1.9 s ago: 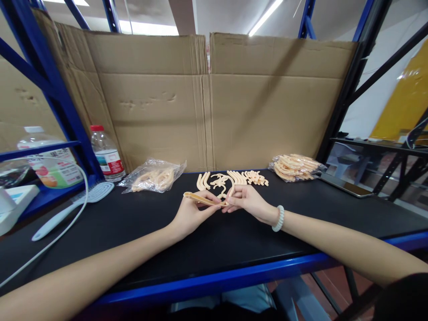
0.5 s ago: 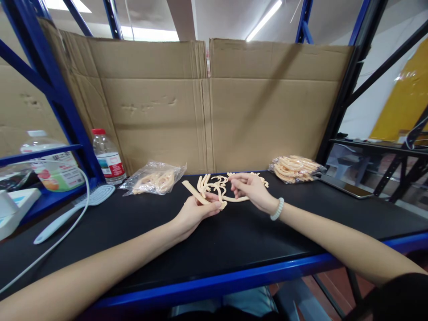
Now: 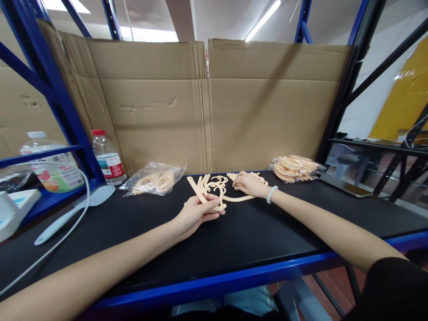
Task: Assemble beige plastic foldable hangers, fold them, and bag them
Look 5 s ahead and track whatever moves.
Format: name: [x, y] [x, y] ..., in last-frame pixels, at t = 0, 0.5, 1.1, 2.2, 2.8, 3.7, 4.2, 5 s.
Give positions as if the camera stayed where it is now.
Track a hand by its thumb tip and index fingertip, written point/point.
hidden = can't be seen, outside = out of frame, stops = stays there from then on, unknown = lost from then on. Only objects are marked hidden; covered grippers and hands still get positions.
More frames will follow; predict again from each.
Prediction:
beige plastic hanger arm: [201, 197] [198, 197] [198, 200] [198, 199] [198, 194] [206, 207] [208, 210] [210, 210]
beige plastic hanger hook: [218, 190] [221, 187] [212, 193] hidden hidden [227, 187] [225, 194] [225, 194]
beige plastic hanger arm: [231, 177] [233, 171] [228, 174] [228, 192] [225, 184] [239, 205] stops
left hand: [222, 199]/[219, 201] [224, 206]/[218, 203] [223, 209]/[219, 204] [221, 213]/[216, 208] [222, 205]/[216, 203] [193, 201]/[193, 198] [194, 212]/[189, 213] [197, 213]/[198, 209]
right hand: [236, 187]/[233, 189] [241, 169]/[238, 170] [228, 196]/[229, 188] [223, 212]/[228, 204] [218, 210]/[230, 202] [249, 204]/[251, 201] [251, 208]/[252, 204] [248, 205]/[249, 204]

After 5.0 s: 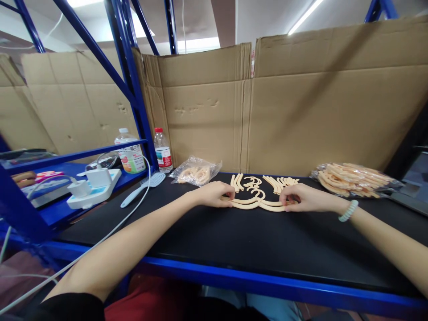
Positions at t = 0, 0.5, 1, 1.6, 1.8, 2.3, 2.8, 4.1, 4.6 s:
beige plastic hanger arm: [233, 181] [233, 181] [233, 181] [233, 180] [232, 180] [229, 171] [238, 169] [236, 189] [236, 194]
beige plastic hanger hook: hidden hidden [252, 178] [254, 177] [254, 178] [266, 170] hidden [272, 181] [269, 188]
left hand: [232, 206]/[232, 203] [233, 200]/[234, 198] [228, 188]/[236, 188] [229, 187]/[238, 188] [230, 189]/[236, 190] [228, 177]/[232, 178] [240, 181]/[238, 180] [256, 204]/[247, 200] [258, 206]/[247, 204]
right hand: [285, 209]/[287, 209] [286, 207]/[284, 206] [280, 195]/[278, 196] [259, 183]/[256, 183] [256, 185]/[256, 185] [266, 164]/[263, 168] [260, 164]/[257, 168] [261, 196]/[261, 192] [261, 202]/[261, 202]

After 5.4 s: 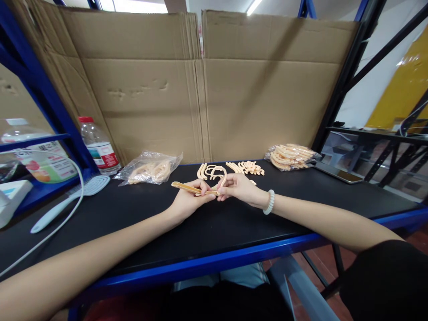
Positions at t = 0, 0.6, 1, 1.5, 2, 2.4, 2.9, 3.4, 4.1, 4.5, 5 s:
beige plastic hanger hook: [221, 175] [223, 175] [222, 176] [217, 177] [214, 177] [215, 177] [213, 177] [210, 179] hidden hidden [204, 182]
beige plastic hanger arm: hidden hidden hidden hidden hidden [236, 170] [232, 161] [218, 175] [227, 172] [226, 175] [220, 174]
left hand: [216, 196]/[201, 197] [217, 193]/[207, 189] [218, 194]/[209, 189] [220, 197]/[216, 192] [219, 195]/[216, 189] [219, 195]/[217, 189] [218, 194]/[215, 189] [217, 195]/[214, 191] [219, 199]/[217, 193] [219, 201]/[217, 196] [216, 197]/[210, 194]
right hand: [215, 192]/[220, 191] [215, 189]/[221, 189] [213, 191]/[218, 192] [216, 183]/[218, 185] [238, 170]/[235, 171] [236, 178]/[234, 179] [238, 156]/[237, 157] [229, 175]/[224, 164] [221, 195]/[218, 188] [221, 198]/[218, 194] [216, 198]/[215, 193]

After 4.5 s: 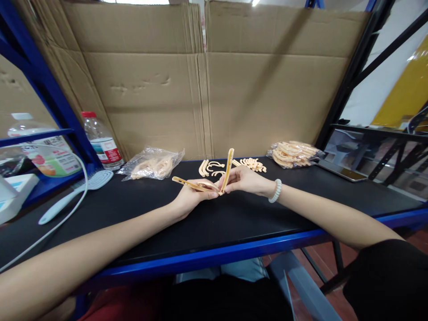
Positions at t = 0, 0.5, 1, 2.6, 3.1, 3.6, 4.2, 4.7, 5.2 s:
beige plastic hanger arm: [194, 185] [190, 182] [186, 167] [204, 193] stops
beige plastic hanger hook: hidden [206, 178] [202, 157] [220, 174] stops
beige plastic hanger arm: [227, 171] [221, 171] [232, 166] [233, 186] [243, 186] [243, 186] [243, 186] [243, 186] hidden
beige plastic hanger hook: hidden hidden hidden [215, 163] [215, 163] [215, 163] [216, 161] [224, 148] [239, 158]
left hand: [220, 196]/[218, 191] [218, 192]/[212, 190] [206, 173]/[198, 172] unknown
right hand: [223, 194]/[219, 189] [218, 194]/[217, 188] [232, 169]/[233, 164] [233, 188]/[237, 185] [234, 173]/[237, 172] [231, 164]/[230, 164] [222, 163]/[220, 163] [228, 156]/[230, 158] [230, 175]/[234, 172]

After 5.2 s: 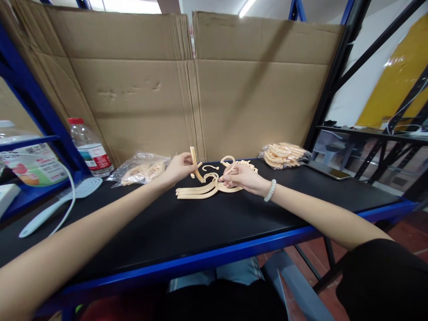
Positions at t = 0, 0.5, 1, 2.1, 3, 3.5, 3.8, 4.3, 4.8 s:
beige plastic hanger arm: [195, 165] [200, 191] [198, 195] [200, 202] [194, 191] [197, 197] [197, 196] [197, 196] [195, 186]
beige plastic hanger hook: [229, 161] [222, 168] [220, 176] [221, 188] [225, 174] [223, 176] [220, 175] [221, 175] [216, 177]
left hand: [197, 166]/[197, 157] [208, 195]/[201, 192] [206, 198]/[198, 197] [207, 206]/[202, 206] [207, 192]/[198, 192] [205, 200]/[200, 199] [204, 199]/[201, 197] [206, 199]/[202, 198] [212, 190]/[206, 184]
right hand: [222, 178]/[226, 175] [221, 186]/[222, 189] [220, 192]/[223, 193] [222, 200]/[226, 200] [217, 191]/[222, 189] [219, 190]/[224, 191] [219, 189]/[221, 193] [218, 189]/[227, 192] [213, 195]/[218, 195]

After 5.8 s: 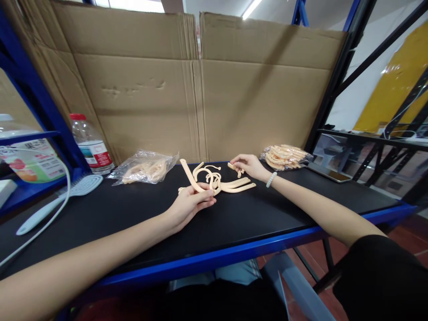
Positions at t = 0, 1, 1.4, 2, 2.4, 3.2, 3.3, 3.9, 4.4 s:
beige plastic hanger hook: [207, 174] [209, 175] [208, 175] [209, 183] [206, 187] [201, 182] [202, 180] [200, 167] [215, 169]
beige plastic hanger arm: [235, 168] [219, 175] [216, 170] [226, 173] [225, 175] [221, 177] [221, 176] [232, 177] [236, 184]
left hand: [215, 192]/[214, 190] [217, 193]/[213, 191] [218, 194]/[213, 193] [219, 201]/[213, 197] [219, 203]/[213, 198] [216, 198]/[209, 195] [216, 197]/[209, 193] [210, 186]/[205, 185] [193, 187]/[194, 180]
right hand: [233, 164]/[231, 165] [227, 183]/[225, 168] [223, 188]/[218, 176] [221, 194]/[220, 187] [220, 196]/[219, 187] [218, 199]/[221, 192] [218, 199]/[222, 192] [231, 182]/[231, 175] [245, 188]/[244, 186]

